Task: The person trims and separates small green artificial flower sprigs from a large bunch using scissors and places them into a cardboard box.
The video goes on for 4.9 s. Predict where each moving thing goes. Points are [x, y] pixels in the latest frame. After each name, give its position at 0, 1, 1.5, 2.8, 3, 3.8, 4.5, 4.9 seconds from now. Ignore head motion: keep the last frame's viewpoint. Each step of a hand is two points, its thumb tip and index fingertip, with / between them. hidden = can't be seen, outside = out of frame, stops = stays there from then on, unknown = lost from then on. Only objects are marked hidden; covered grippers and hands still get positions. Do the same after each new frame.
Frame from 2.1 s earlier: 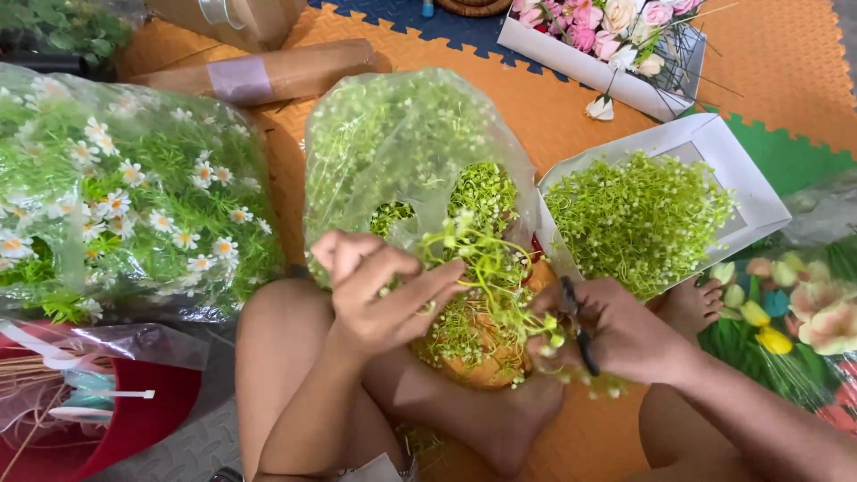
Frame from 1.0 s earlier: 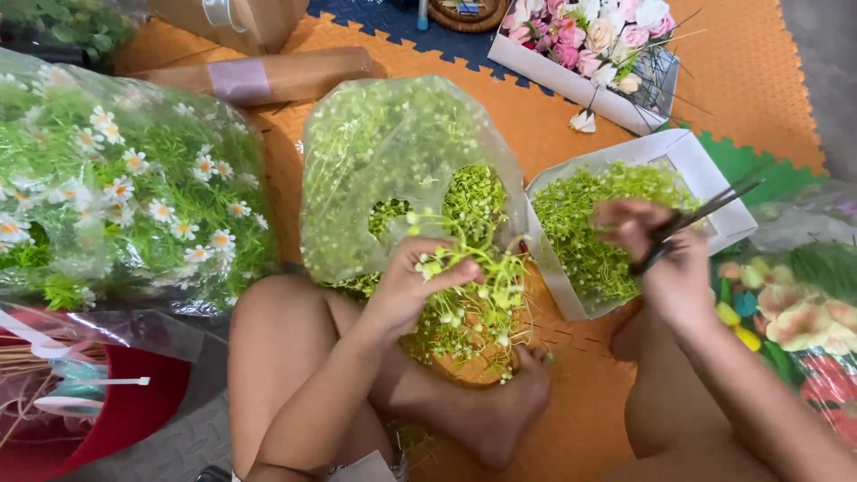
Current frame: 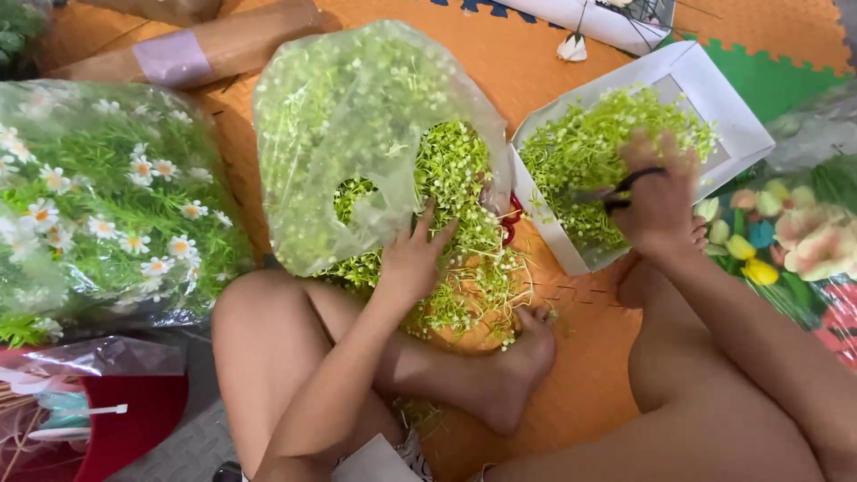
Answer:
black-handled scissors: [611, 194] [617, 197] [580, 270] [748, 221] [726, 203] [533, 237] [599, 227] [487, 274]
green flower stem with white buds: hidden hidden hidden [599, 222] [558, 221] [464, 250] [435, 209] [443, 199]
left hand: [440, 272]/[455, 222] [462, 265]/[455, 217] [423, 251]/[448, 221] [486, 246]/[487, 209] [424, 231]/[428, 221] [439, 212]/[448, 207] [387, 188]/[405, 187] [408, 214]/[422, 214]
right hand: [606, 201]/[618, 151] [626, 211]/[641, 199] [581, 260]/[573, 223] [679, 215]/[703, 183] [683, 203]/[719, 186] [489, 261]/[478, 255] [553, 231]/[544, 223] [476, 292]/[502, 345]

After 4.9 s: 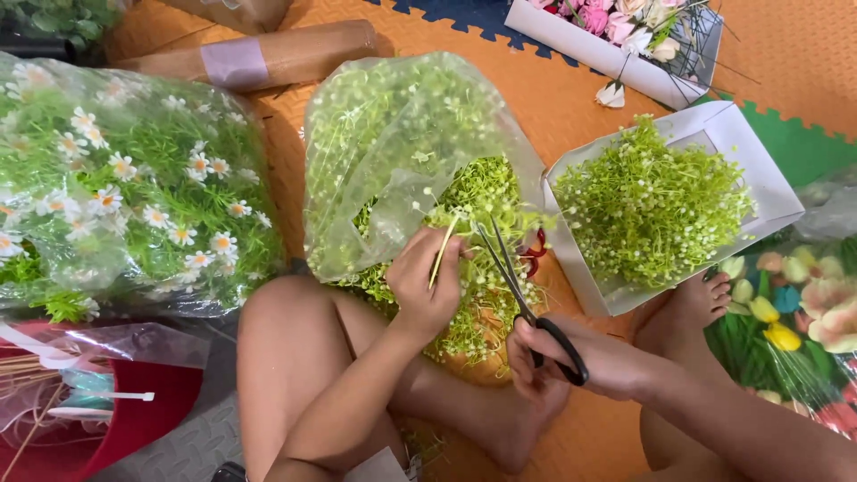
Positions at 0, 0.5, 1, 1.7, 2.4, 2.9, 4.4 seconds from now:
black-handled scissors: [525, 311] [545, 295] [543, 308] [559, 293] [562, 286] [550, 294] [573, 282]
green flower stem with white buds: [489, 230] [539, 254] [539, 258] [473, 249] [485, 288] [495, 300] [493, 302]
left hand: [452, 241]/[465, 242] [479, 256]/[490, 252] [484, 300]/[488, 317] [462, 230]/[476, 244] [486, 252]/[496, 259] [496, 255]/[507, 263] [475, 246]/[488, 263]
right hand: [515, 328]/[531, 383] [535, 307]/[539, 362] [553, 337]/[560, 384] [554, 323]/[600, 315] [560, 305]/[599, 321] [532, 316]/[578, 323] [536, 303]/[533, 261]

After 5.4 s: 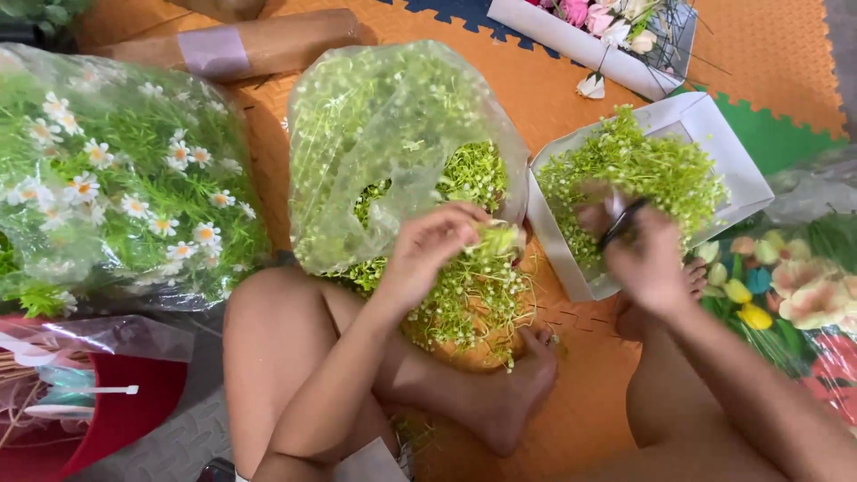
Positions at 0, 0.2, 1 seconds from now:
black-handled scissors: [619, 218] [528, 273] [545, 276]
green flower stem with white buds: [489, 248] [489, 283] [512, 296]
left hand: [469, 229]/[478, 235] [486, 250]/[500, 251] [515, 262]/[521, 257]
right hand: [593, 222]/[591, 185] [503, 298]/[502, 280] [510, 299]/[525, 291]

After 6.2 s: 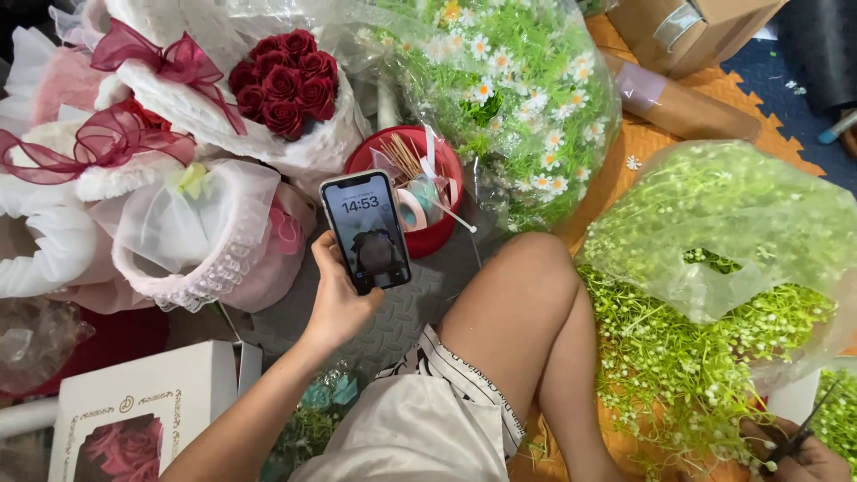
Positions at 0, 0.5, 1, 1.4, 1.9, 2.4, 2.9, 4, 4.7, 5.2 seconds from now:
black-handled scissors: [798, 436] [786, 443] outside outside outside outside outside outside outside outside
smartphone: [366, 232] [368, 258] hidden hidden hidden hidden hidden hidden hidden hidden
green flower stem with white buds: [730, 422] [718, 415] outside outside outside outside outside hidden hidden hidden
green flower stem with white buds: hidden hidden hidden hidden hidden hidden hidden [702, 416] [817, 371] [810, 405]
left hand: [377, 285]/[349, 237] [401, 310]/[351, 260] unknown
right hand: [777, 431]/[768, 419] [755, 432]/[756, 422] outside outside outside outside outside outside [843, 439]/[856, 423] outside

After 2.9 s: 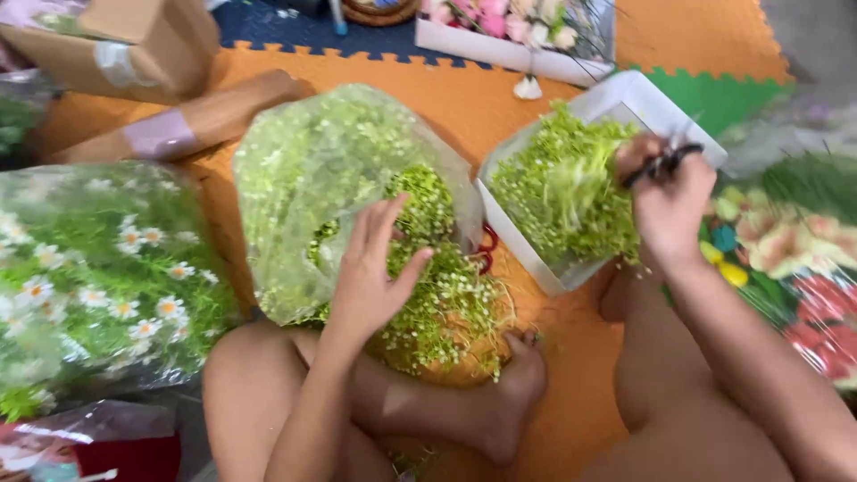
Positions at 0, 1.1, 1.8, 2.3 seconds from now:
black-handled scissors: [666, 158] [557, 213] [504, 269] [590, 207]
green flower stem with white buds: hidden [469, 297] [425, 261] [452, 278]
left hand: [430, 251]/[410, 197] [447, 293]/[453, 283] [422, 250]/[424, 236] [434, 278]/[435, 257]
right hand: [629, 166]/[618, 174] [566, 224]/[576, 210] [479, 283]/[478, 257] [536, 243]/[519, 234]

